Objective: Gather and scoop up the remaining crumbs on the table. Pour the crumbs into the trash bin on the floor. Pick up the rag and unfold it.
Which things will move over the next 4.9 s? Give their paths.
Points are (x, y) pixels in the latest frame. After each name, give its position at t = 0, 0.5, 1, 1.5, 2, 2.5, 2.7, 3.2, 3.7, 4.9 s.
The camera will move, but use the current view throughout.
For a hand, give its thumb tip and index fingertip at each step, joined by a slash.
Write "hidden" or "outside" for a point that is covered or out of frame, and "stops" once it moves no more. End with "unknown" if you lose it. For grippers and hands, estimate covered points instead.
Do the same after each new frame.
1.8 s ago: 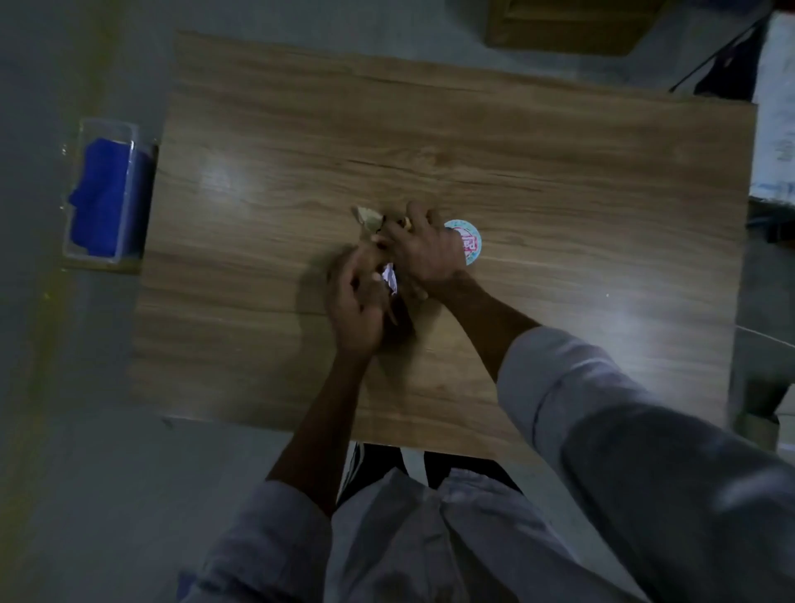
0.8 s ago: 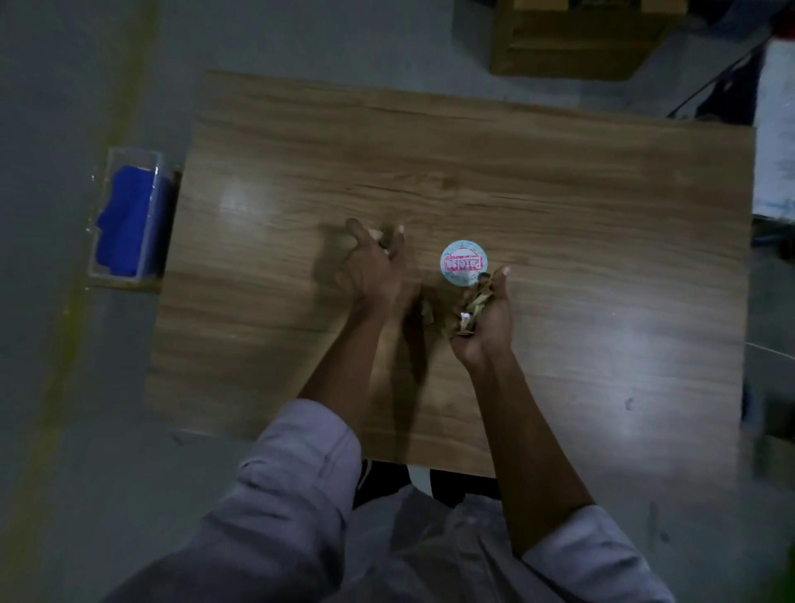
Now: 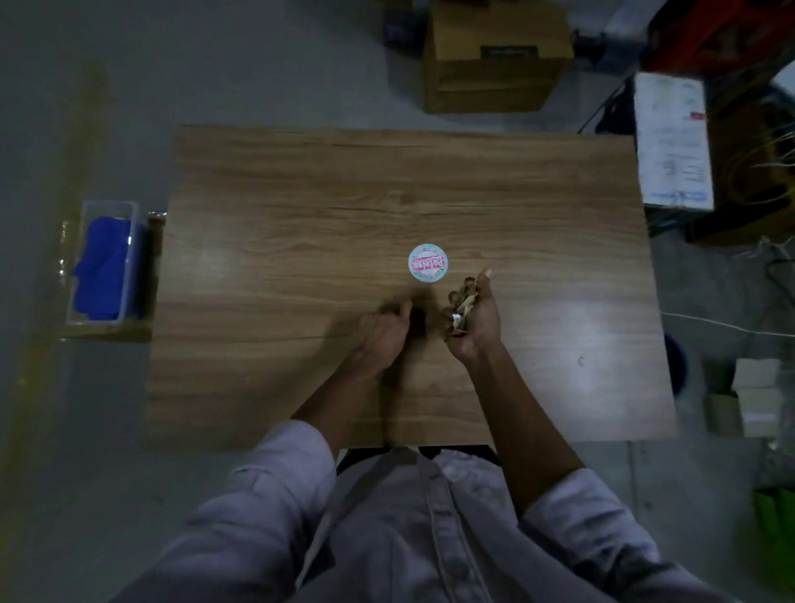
bunch of brown cardboard crumbs: (462, 307) (526, 324) (734, 360) outside (753, 382) (712, 369) (724, 362) hidden hidden hidden
left hand: (396, 324)/(403, 294) (493, 294)/(491, 313) (698, 346)/(732, 359) outside (759, 369)/(758, 378) (723, 353)/(710, 357) (733, 341)/(720, 349) (748, 321)/(754, 330) (532, 367)/(551, 363) (250, 354)/(197, 335)
right hand: (486, 270)/(468, 294) (585, 296)/(548, 306) outside/(764, 343) outside (775, 383)/(772, 379) (746, 374)/(711, 363) (751, 378)/(730, 371) (762, 331)/(746, 324) (567, 361)/(555, 355) (281, 341)/(276, 332)

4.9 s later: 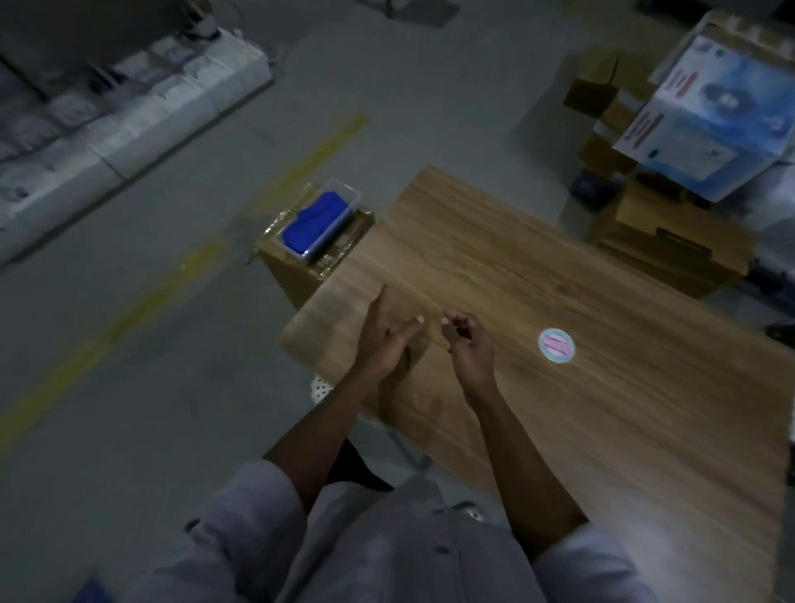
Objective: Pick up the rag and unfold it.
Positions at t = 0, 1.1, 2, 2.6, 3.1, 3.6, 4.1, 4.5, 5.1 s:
blue rag: (313, 223) (324, 208) (379, 254) (524, 401) (550, 425) (550, 400) (521, 415) (521, 398) (554, 444)
left hand: (423, 316)/(390, 285) (315, 238)/(311, 238) (372, 229)/(370, 246) (546, 362)/(571, 370) (565, 378)/(569, 383) (563, 322)/(561, 315) (555, 361)/(557, 363) (578, 360)/(576, 379) (576, 375)/(568, 365)
right hand: (443, 323)/(443, 315) (318, 230)/(320, 226) (394, 258)/(397, 252) (526, 388)/(573, 372) (604, 438)/(589, 417) (658, 483)/(621, 431) (539, 396)/(578, 375) (490, 405)/(525, 367) (583, 437)/(606, 437)

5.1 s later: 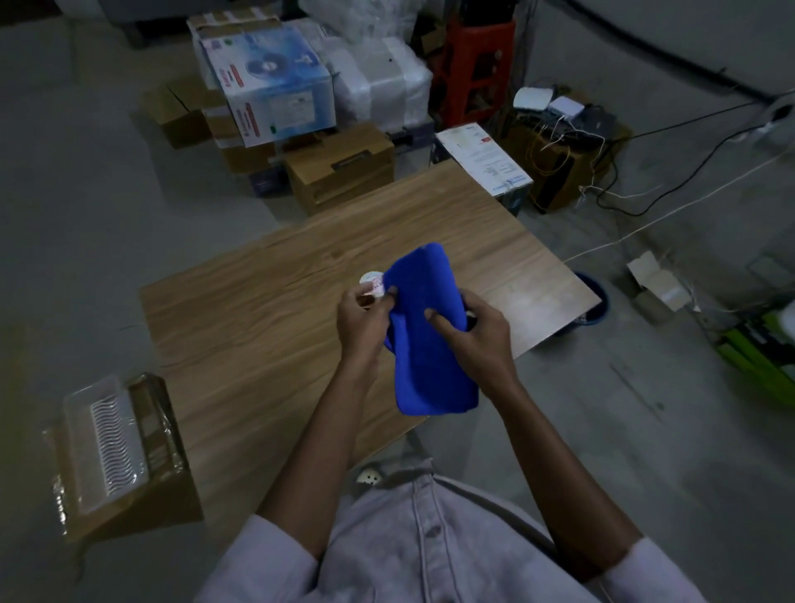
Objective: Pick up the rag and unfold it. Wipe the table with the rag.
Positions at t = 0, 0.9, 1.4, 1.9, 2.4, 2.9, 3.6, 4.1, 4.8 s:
blue rag: (429, 331) (524, 325) (590, 257) (554, 278) (569, 291) (533, 298) (512, 282) (529, 269) (549, 275)
left hand: (392, 289)/(384, 289) (506, 271)/(531, 288) (517, 302)/(502, 297) (511, 298)/(489, 285) (512, 298)/(488, 285) (508, 300)/(485, 287) (499, 300)/(477, 287) stops
right hand: (432, 309)/(438, 295) (517, 301)/(535, 282) (578, 248)/(587, 224) (535, 276)/(531, 256) (550, 288)/(548, 265) (518, 302)/(507, 281) (498, 282)/(489, 261) (510, 268)/(505, 247) (529, 271)/(524, 249)

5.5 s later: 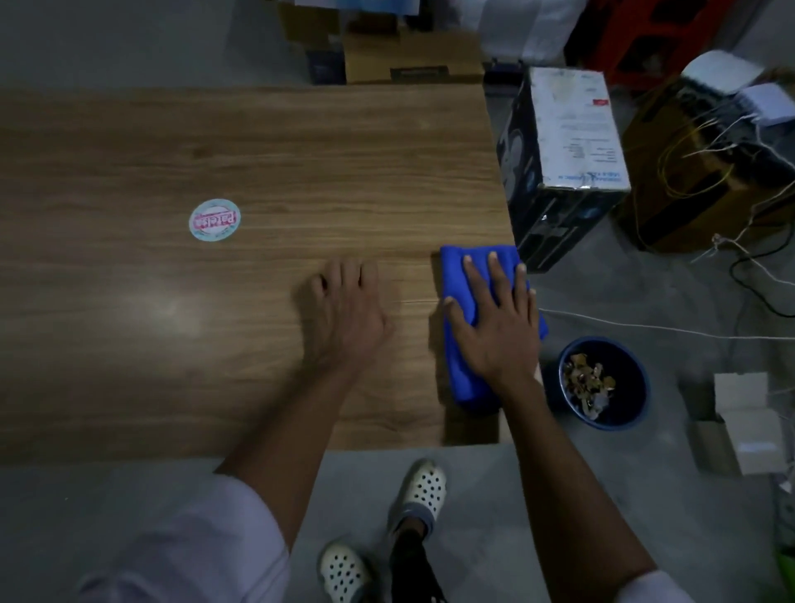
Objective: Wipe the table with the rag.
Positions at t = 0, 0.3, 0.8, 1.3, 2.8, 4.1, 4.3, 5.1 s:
blue rag: (487, 322) (429, 247) (471, 218) (464, 258) (458, 141) (429, 143) (435, 163) (446, 124)
left hand: (378, 314)/(366, 282) (368, 233)/(359, 200) (367, 223)/(359, 192) (366, 222)/(356, 193) (358, 145)/(348, 118) stops
right hand: (453, 299)/(472, 259) (397, 231)/(413, 194) (437, 204)/(452, 170) (435, 249)/(448, 211) (431, 128)/(444, 104) (400, 138)/(412, 105) (413, 171)/(410, 135) (425, 114)/(434, 88)

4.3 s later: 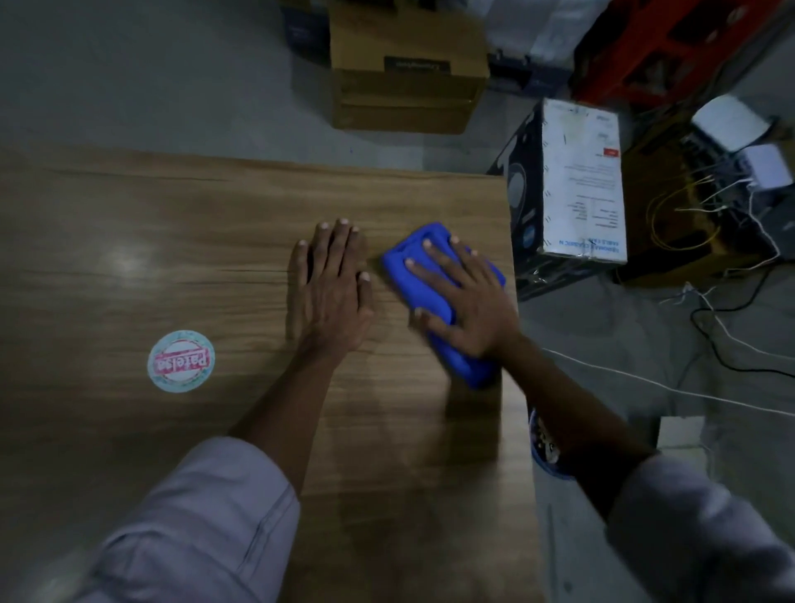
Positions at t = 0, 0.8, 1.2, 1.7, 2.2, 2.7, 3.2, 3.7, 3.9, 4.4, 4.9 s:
blue rag: (446, 300) (461, 241) (446, 358) (465, 406) (479, 311) (462, 472) (473, 448) (470, 422) (480, 415) (482, 504) (463, 600)
left hand: (360, 276)/(350, 231) (359, 275)/(348, 231) (364, 281)/(351, 240) (382, 395)/(364, 348) (391, 411)/(374, 364) (391, 412)/(374, 364) (390, 412)/(374, 367) (390, 415)/(373, 369) (393, 465)/(370, 417) (395, 524)/(368, 472) (380, 528)/(365, 473)
right hand: (420, 308)/(420, 257) (439, 232)/(450, 192) (421, 358)/(424, 308) (432, 394)/(454, 347) (450, 304)/(472, 262) (428, 473)/(440, 417) (442, 451)/(454, 396) (442, 427)/(452, 374) (449, 414)/(466, 362) (448, 511)/(457, 449) outside/(434, 555)

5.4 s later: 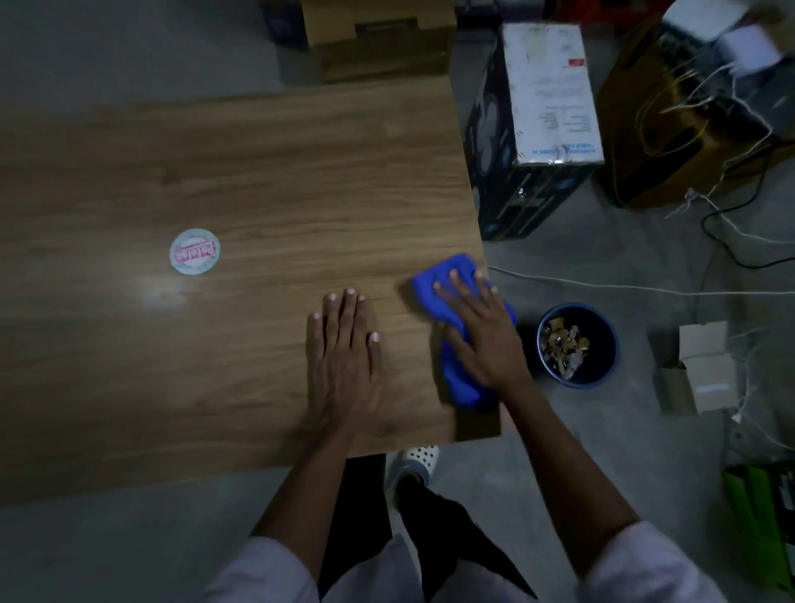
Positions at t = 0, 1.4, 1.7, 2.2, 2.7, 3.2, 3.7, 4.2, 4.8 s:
blue rag: (463, 323) (427, 117) (431, 194) (423, 160) (449, 212) (436, 278) (447, 321) (467, 420) (448, 279)
left hand: (370, 334)/(357, 299) (408, 151)/(409, 115) (397, 217)/(402, 205) (392, 196)/(401, 154) (401, 210)/(411, 156) (403, 302)/(405, 256) (400, 349)/(416, 303) (429, 446)/(432, 402) (397, 301)/(424, 244)
right hand: (447, 321)/(445, 282) (444, 154)/(433, 126) (455, 227)/(435, 202) (436, 190)/(426, 162) (461, 203)/(453, 183) (453, 305)/(445, 261) (480, 340)/(454, 304) (495, 439)/(460, 396) (472, 331)/(478, 272)

